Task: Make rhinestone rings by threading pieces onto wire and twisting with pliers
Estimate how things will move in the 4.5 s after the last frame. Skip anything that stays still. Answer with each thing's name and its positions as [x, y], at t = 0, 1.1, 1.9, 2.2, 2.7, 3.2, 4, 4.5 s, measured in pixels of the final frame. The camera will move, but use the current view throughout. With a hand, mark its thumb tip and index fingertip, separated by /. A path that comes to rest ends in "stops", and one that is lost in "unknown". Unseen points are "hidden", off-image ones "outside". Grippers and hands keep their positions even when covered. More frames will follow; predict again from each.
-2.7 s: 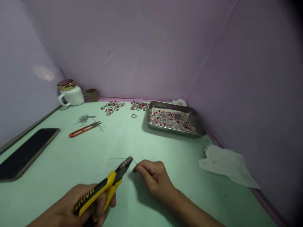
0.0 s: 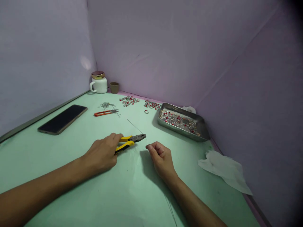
yellow and black pliers: [127, 142] [130, 140] [130, 136] [129, 140] [128, 141] [129, 142] [128, 142] [132, 137]
long thin wire: [149, 144] [153, 137] [151, 137] [153, 136] [152, 137] stops
left hand: [113, 153]/[124, 138] [130, 151]/[131, 148] [121, 144]/[129, 132] [128, 152]/[131, 150] [124, 155]/[130, 152] [120, 158]/[131, 153] [119, 158]/[129, 153] [115, 150]/[131, 132]
right hand: [148, 147]/[147, 152] [152, 137]/[154, 141] [152, 139]/[153, 143] stops

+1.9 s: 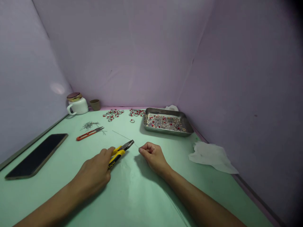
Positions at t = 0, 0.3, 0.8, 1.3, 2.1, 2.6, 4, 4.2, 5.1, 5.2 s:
yellow and black pliers: [118, 153] [115, 159] [115, 160] [115, 161] [115, 161] [120, 154] [116, 159] [117, 155] [115, 159] [116, 156]
left hand: [109, 165]/[116, 149] [116, 172]/[119, 169] [112, 177]/[119, 172] [107, 183]/[119, 172] [107, 183]/[118, 173] [104, 174]/[118, 148] [113, 181]/[117, 173] [110, 172]/[122, 158] [111, 178]/[116, 168] [110, 177]/[119, 169]

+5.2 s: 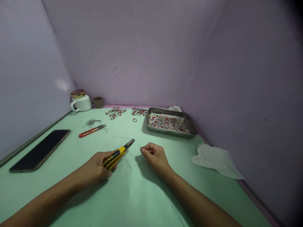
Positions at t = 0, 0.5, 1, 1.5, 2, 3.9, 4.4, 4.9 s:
yellow and black pliers: [117, 154] [102, 139] [93, 138] [92, 138] [103, 144] hidden [115, 162] [117, 162]
short wire piece: [122, 137] [106, 126] [106, 129] [106, 132] [106, 135] stops
left hand: [111, 175]/[120, 168] [98, 153]/[105, 136] [98, 148]/[99, 133] [96, 147]/[98, 134] [102, 156]/[105, 145] unknown
right hand: [141, 150]/[142, 153] [141, 149]/[144, 153] [140, 149]/[144, 153] [140, 149]/[143, 153] [140, 150]/[143, 153] [144, 150]/[142, 158] [144, 154]/[150, 164] [144, 154]/[149, 163]

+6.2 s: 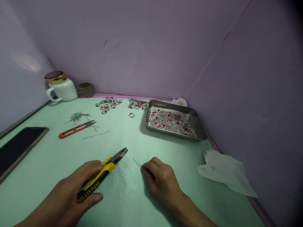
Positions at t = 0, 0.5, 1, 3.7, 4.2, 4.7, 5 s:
yellow and black pliers: [103, 172] [100, 169] [105, 170] hidden hidden [96, 148] [97, 154]
long thin wire: [140, 166] [141, 165] [139, 163] [139, 163] [138, 162] [140, 159] [133, 172]
left hand: [101, 190]/[106, 167] [95, 187]/[99, 164] [101, 191]/[108, 166] unknown
right hand: [146, 169]/[142, 172] [147, 170]/[143, 172] [145, 167]/[143, 173] [149, 169]/[144, 174] [148, 168]/[145, 173] [140, 161]/[143, 168] [134, 175]/[136, 178]

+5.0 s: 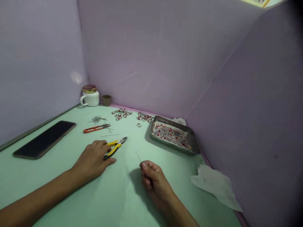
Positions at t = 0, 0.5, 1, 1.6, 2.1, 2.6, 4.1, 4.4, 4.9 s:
yellow and black pliers: [114, 147] [109, 153] stops
long thin wire: [141, 161] [148, 192] [142, 185] [152, 182] [151, 168] [151, 168] [142, 170] [145, 172] [141, 169]
left hand: [114, 158]/[112, 151] [137, 157]/[136, 165] [133, 145]/[132, 150] [140, 164]/[139, 168] [145, 193]/[143, 195] [146, 193]/[143, 194] [145, 165]/[141, 169] [144, 160]/[140, 164] [143, 164]/[140, 167]
right hand: [142, 162]/[142, 168] [143, 161]/[139, 168] [139, 173]/[136, 175] [158, 156]/[157, 157] [159, 157]/[158, 157] [159, 157]/[158, 158] [142, 170]/[144, 174] [145, 165]/[144, 170] [140, 169]/[142, 176]

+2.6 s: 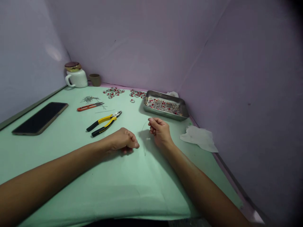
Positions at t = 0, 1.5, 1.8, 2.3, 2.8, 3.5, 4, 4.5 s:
long thin wire: [143, 128] [136, 130] [138, 131] [134, 129] [133, 130] [135, 133] [134, 135] [133, 135]
left hand: [140, 145]/[137, 146] [138, 125]/[134, 129] [136, 123]/[133, 125] [136, 126]/[133, 128] [136, 125]/[132, 129] [133, 132]/[134, 132] [133, 134]/[134, 136] [133, 134]/[129, 137]
right hand: [150, 119]/[150, 121] [135, 129]/[138, 133] [137, 125]/[137, 130] [134, 130]/[136, 136] [135, 129]/[134, 139] [135, 131]/[136, 138] [133, 135]/[131, 144] [132, 136]/[131, 146]

